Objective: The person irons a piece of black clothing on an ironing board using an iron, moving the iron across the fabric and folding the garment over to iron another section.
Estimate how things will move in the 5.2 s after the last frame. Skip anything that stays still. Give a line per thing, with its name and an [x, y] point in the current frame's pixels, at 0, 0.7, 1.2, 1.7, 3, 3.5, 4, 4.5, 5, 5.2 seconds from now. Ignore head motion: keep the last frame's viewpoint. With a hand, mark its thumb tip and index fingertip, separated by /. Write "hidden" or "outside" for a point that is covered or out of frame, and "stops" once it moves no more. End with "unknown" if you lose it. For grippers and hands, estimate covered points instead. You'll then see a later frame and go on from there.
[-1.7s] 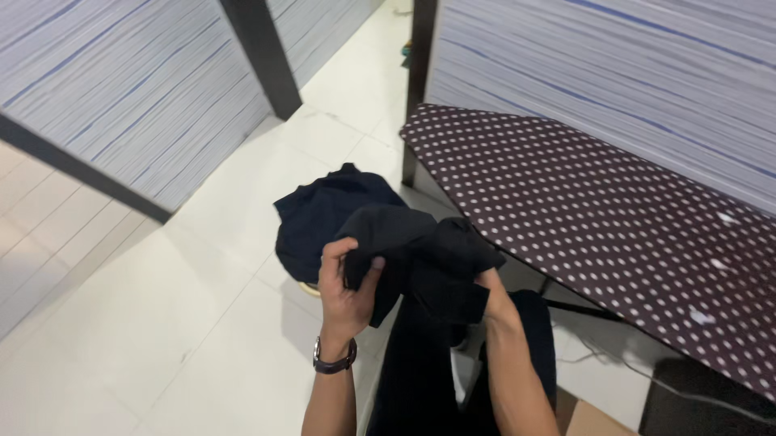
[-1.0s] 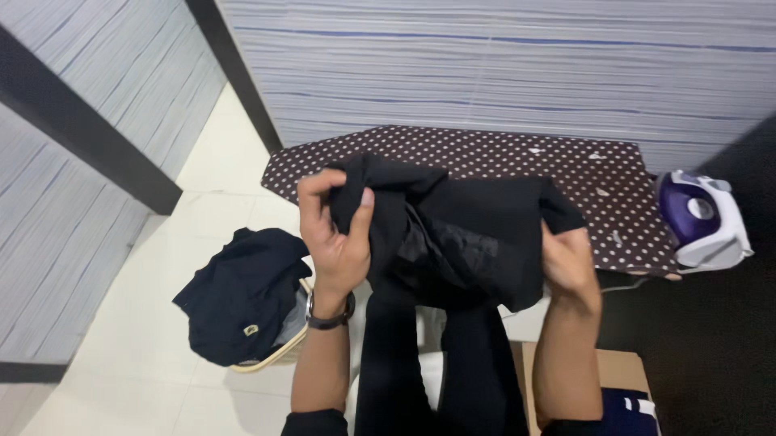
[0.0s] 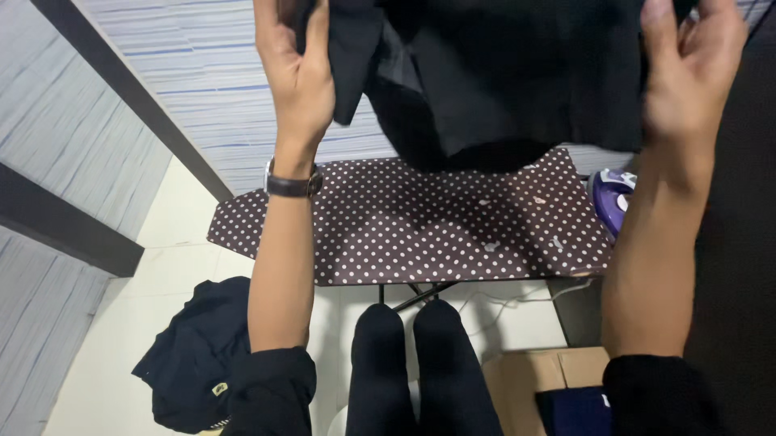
black garment with yellow label: [491, 75] [434, 217] [439, 215] [433, 217] [406, 224] [405, 233] [421, 198] [437, 117] [420, 219] [418, 223]
left hand: [318, 1]/outside [375, 243]/[339, 201] [427, 239]/[421, 217] [401, 225]/[406, 208] [343, 143]/[345, 138] [365, 200]/[338, 162] [297, 128]/[289, 129] [227, 137]/[233, 124] [296, 293]/[310, 275] [322, 310]/[318, 267]
right hand: [657, 3]/outside [483, 237]/[497, 198] [441, 244]/[451, 216] [431, 254]/[455, 233] [463, 261]/[492, 239] [476, 207]/[506, 185] [547, 101]/[562, 99] [640, 129]/[662, 151] [552, 262]/[572, 278] [547, 266]/[574, 244]

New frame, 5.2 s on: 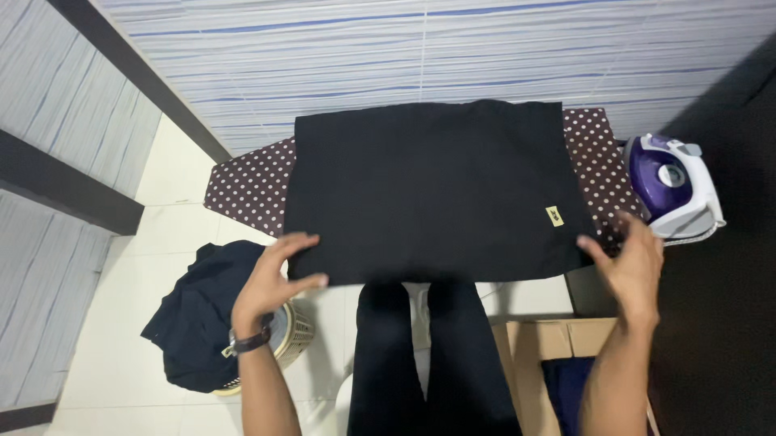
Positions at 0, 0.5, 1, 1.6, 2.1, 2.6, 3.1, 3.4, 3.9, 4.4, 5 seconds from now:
purple and white iron: [673, 188] [673, 188] [673, 188] [673, 188] [673, 188] [673, 188] [673, 188] [673, 188] [673, 188] [649, 174] [660, 176]
left hand: [329, 288]/[324, 241] [346, 193]/[318, 178] [313, 187]/[301, 191] [325, 147]/[307, 139] [353, 203]/[331, 184] [398, 225]/[382, 199] [396, 226]/[377, 199] [401, 226]/[384, 200] [477, 225]/[467, 196] [466, 219]/[457, 189] [464, 227]/[456, 195]
right hand: [573, 245]/[605, 221] [505, 211]/[519, 185] [523, 188]/[577, 166] [540, 148]/[563, 130] [526, 203]/[545, 181] [463, 229]/[477, 196] [476, 224]/[480, 202] [545, 215]/[555, 192] [665, 182]/[697, 160] [634, 163]/[687, 140] [652, 133]/[670, 157]

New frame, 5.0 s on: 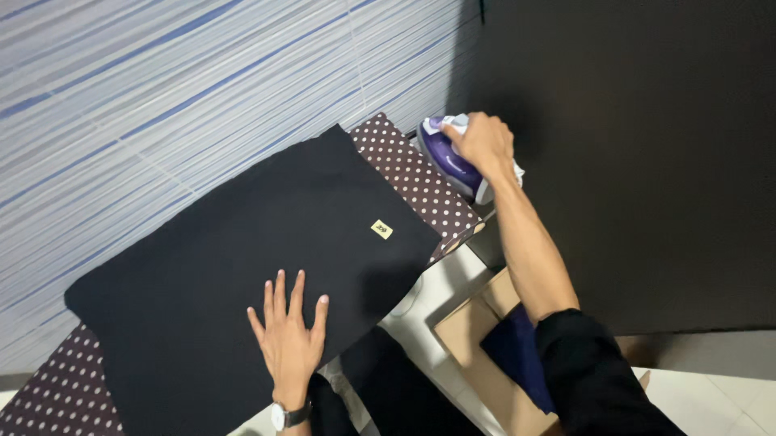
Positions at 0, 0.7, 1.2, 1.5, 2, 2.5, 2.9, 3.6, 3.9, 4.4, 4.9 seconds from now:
purple and white iron: [467, 160] [436, 198] [333, 296] [300, 311] [273, 332] [246, 347] [228, 377] [194, 372] [205, 396] [190, 402] [176, 409]
left hand: [324, 301]/[302, 272] [316, 305]/[291, 283] [211, 365]/[185, 352] [187, 379]/[167, 358] [183, 385]/[156, 381] [180, 428]/[172, 428] outside outside outside outside outside
right hand: [442, 125]/[470, 136] [407, 163]/[444, 174] [299, 297]/[320, 271] [269, 327]/[287, 292] [252, 356]/[266, 320] [223, 377]/[237, 339] [210, 412]/[211, 371] [153, 402]/[177, 361] [183, 433]/[183, 395] outside/[174, 401] outside/[158, 400]

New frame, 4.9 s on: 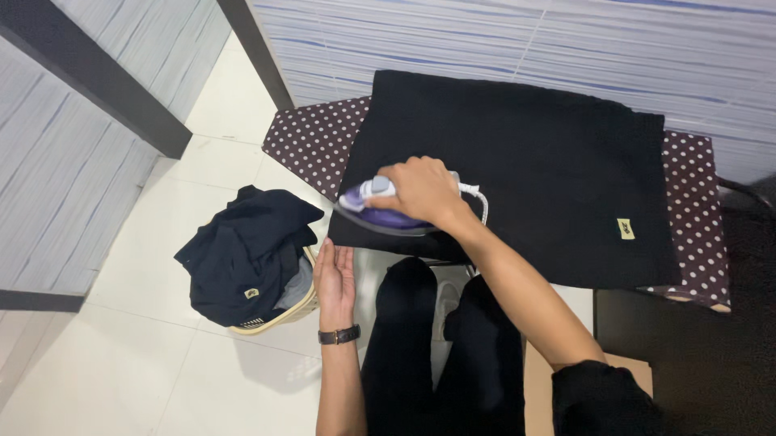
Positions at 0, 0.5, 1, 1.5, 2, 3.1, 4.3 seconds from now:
purple and white iron: [394, 207] [400, 192] [428, 218] [533, 239] [550, 250] [502, 195] [604, 199]
left hand: [328, 240]/[333, 232] [329, 241]/[333, 232] [332, 240]/[333, 232] [330, 236]/[331, 228] [366, 230]/[360, 220] [372, 170]/[350, 149] [453, 183]/[439, 154]
right hand: [362, 210]/[378, 192] [364, 187]/[381, 171] [394, 217]/[411, 200] [500, 234]/[518, 221] [519, 248]/[531, 228] [470, 174]/[492, 162] [587, 164]/[613, 168]

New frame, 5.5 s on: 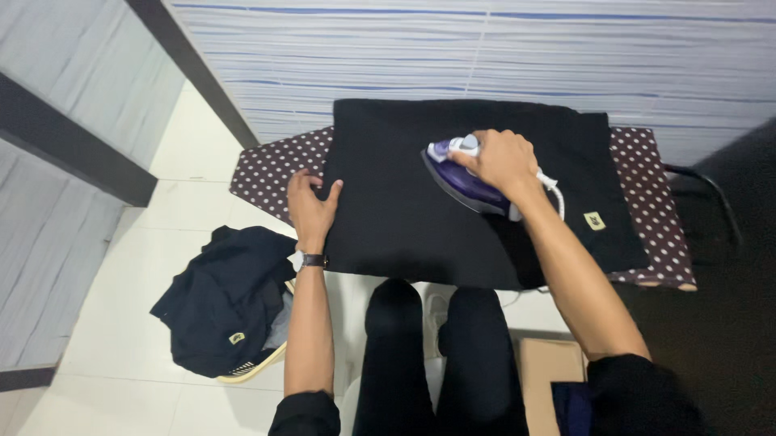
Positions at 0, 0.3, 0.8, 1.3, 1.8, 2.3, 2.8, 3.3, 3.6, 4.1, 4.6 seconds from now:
purple and white iron: [478, 177] [454, 177] [429, 191] [401, 186] [389, 174] [385, 166] [386, 178] [383, 196] [376, 213] [368, 208] [472, 211]
left hand: [338, 181]/[319, 183] [334, 180]/[323, 196] [328, 180]/[322, 196] [325, 179]/[321, 195] [324, 178]/[321, 195] [322, 178]/[321, 196] [302, 174]/[313, 187] [288, 174]/[305, 175] [279, 173]/[301, 170] [279, 174]/[302, 170] [348, 183]/[323, 180]
right hand: [450, 150]/[471, 142] [420, 171]/[441, 158] [401, 192]/[417, 176] [373, 184]/[388, 165] [361, 171]/[377, 152] [354, 156]/[369, 138] [354, 170]/[371, 154] [351, 192]/[369, 175] [346, 213]/[358, 189] [337, 204]/[351, 183] [440, 201]/[456, 185]

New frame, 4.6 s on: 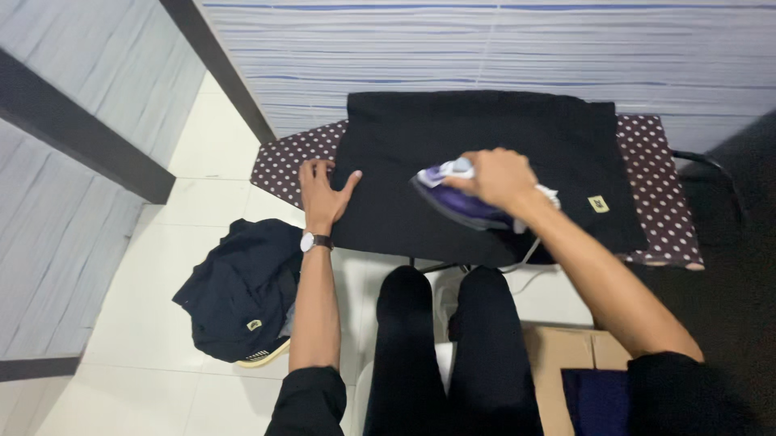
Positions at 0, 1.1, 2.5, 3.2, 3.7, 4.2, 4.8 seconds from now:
purple and white iron: [475, 194] [574, 229] [493, 240] [523, 189] [546, 226] [623, 185] [632, 170]
left hand: [357, 172]/[333, 170] [385, 185]/[380, 176] [407, 262]/[406, 267] [405, 261]/[402, 271] [429, 182]/[409, 161] stops
right hand: [444, 184]/[460, 170] [541, 221]/[559, 209] [463, 248]/[469, 225] [489, 167]/[523, 167] [516, 209]/[536, 204] [613, 145]/[640, 152] [621, 131]/[648, 141]

